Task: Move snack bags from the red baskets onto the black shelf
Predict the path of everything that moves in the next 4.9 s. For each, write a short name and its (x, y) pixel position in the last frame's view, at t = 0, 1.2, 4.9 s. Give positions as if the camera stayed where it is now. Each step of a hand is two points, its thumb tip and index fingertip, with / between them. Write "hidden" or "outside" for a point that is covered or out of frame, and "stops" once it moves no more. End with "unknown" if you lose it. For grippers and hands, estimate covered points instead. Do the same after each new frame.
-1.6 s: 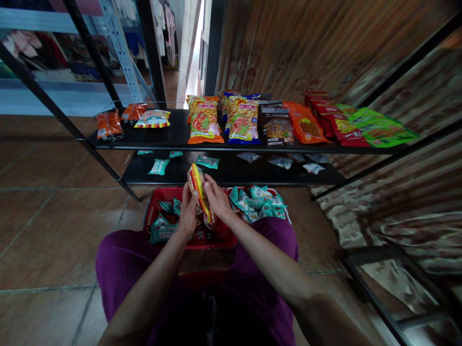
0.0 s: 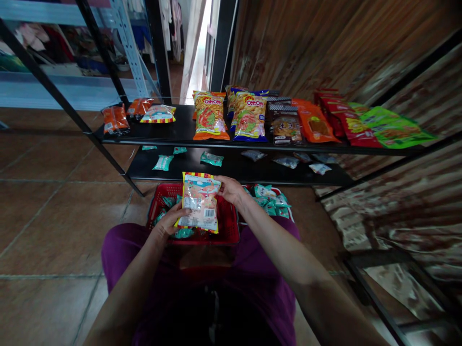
yellow and red striped snack bag: (200, 202) (205, 189) (198, 186)
left hand: (191, 211)/(194, 200) (192, 201)/(191, 198) (178, 169)/(177, 171)
right hand: (213, 178)/(216, 178) (222, 165)/(219, 169) (213, 202)/(211, 187)

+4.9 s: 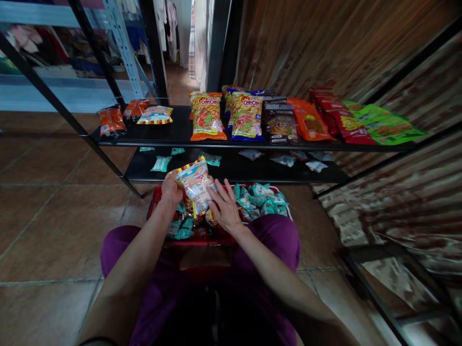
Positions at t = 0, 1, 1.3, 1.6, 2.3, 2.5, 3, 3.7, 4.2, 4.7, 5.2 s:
yellow and red striped snack bag: (196, 186) (199, 191) (204, 187) (206, 191) (204, 192) (204, 194) (199, 195) (199, 194) (209, 188) (205, 190) (202, 186)
left hand: (176, 171)/(175, 172) (182, 166)/(184, 170) (179, 168)/(186, 169) (186, 171)/(186, 171) (190, 177)/(190, 180) (192, 179)/(189, 179) (191, 180)/(188, 176) (189, 177)/(187, 176) (201, 194)/(201, 189) (200, 197)/(198, 188) (197, 193)/(195, 186)
right hand: (211, 203)/(209, 187) (208, 210)/(206, 188) (201, 204)/(210, 187) (207, 198)/(210, 191) (210, 196)/(206, 193) (208, 201)/(206, 196) (221, 195)/(218, 193) (205, 204)/(206, 196) (213, 199)/(213, 195) (218, 190)/(216, 187) (210, 196)/(209, 196)

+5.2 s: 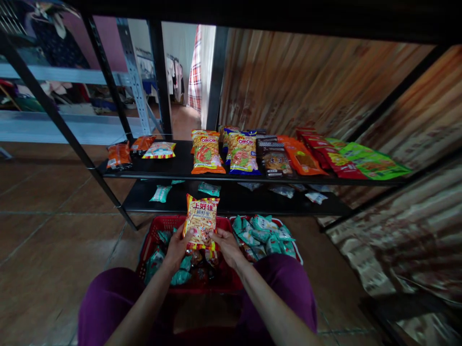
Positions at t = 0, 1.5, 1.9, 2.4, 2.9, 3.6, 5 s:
yellow and red striped snack bag: (201, 222) (197, 212) (193, 207) (182, 207) (183, 202) (173, 197) (174, 167)
left hand: (195, 230)/(194, 221) (192, 222)/(188, 211) (186, 215)/(184, 208) (173, 217)/(173, 210) (174, 211)/(175, 205) (165, 206)/(164, 200) (167, 171)/(168, 170)
right hand: (209, 233)/(208, 233) (209, 222)/(204, 222) (203, 215)/(199, 215) (191, 216)/(187, 217) (192, 210)/(189, 212) (181, 204)/(180, 205) (180, 173)/(182, 178)

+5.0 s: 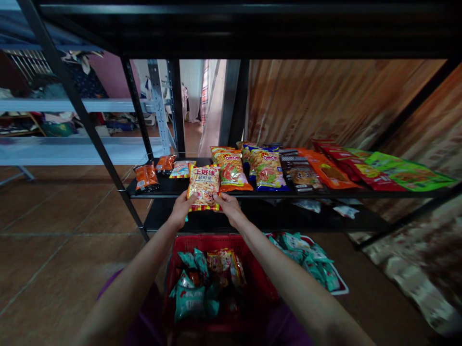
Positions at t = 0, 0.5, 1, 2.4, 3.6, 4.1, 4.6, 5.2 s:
yellow and red striped snack bag: (204, 187) (195, 171) (194, 167) (193, 166) (195, 160) (196, 154) stops
yellow and red striped snack bag: (181, 169) (181, 169) (181, 169) (158, 161) stops
left hand: (198, 193)/(197, 190) (192, 179)/(192, 175) (183, 169)/(186, 168) (160, 162)/(162, 163) (188, 164)/(186, 164) (190, 159)/(189, 159) stops
right hand: (212, 194)/(212, 199) (205, 180)/(204, 183) (204, 174)/(205, 175) (203, 171)/(202, 175) (205, 167)/(204, 167) unknown

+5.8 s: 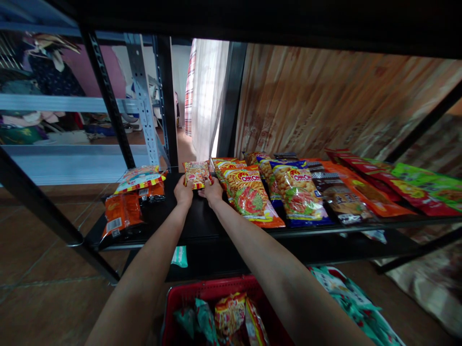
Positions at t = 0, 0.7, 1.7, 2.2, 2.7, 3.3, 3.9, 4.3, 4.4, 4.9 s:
yellow and red striped snack bag: (140, 179) (140, 179) (140, 179) (139, 178) (158, 175) (194, 168) (234, 241) (228, 256) (224, 260) (208, 257)
right hand: (207, 180)/(210, 176) (208, 180)/(213, 177) (204, 179)/(208, 173) (157, 185)/(146, 169) unknown

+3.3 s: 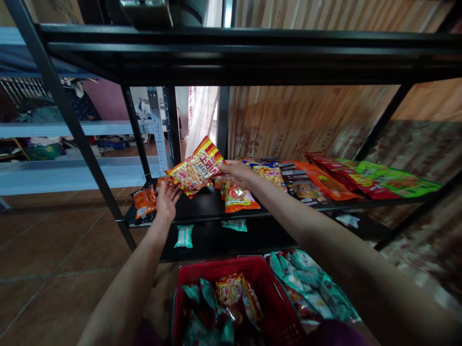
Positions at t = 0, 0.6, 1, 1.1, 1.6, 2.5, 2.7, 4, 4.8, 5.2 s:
yellow and red striped snack bag: (196, 168) (221, 210) (217, 219) (215, 222) (206, 224) (200, 220) (201, 219) (202, 210) (200, 216) (196, 224)
left hand: (165, 182)/(172, 181) (200, 224)/(203, 214) (208, 218)/(209, 210) (206, 216)/(207, 211) (195, 216)/(197, 215) unknown
right hand: (215, 165)/(216, 166) (230, 197)/(236, 197) (222, 204)/(228, 201) (219, 204)/(225, 202) (211, 193)/(219, 199) (214, 226)/(215, 225) (217, 228)/(217, 226) (219, 217)/(220, 217) (218, 233)/(219, 219) (219, 245)/(211, 230)

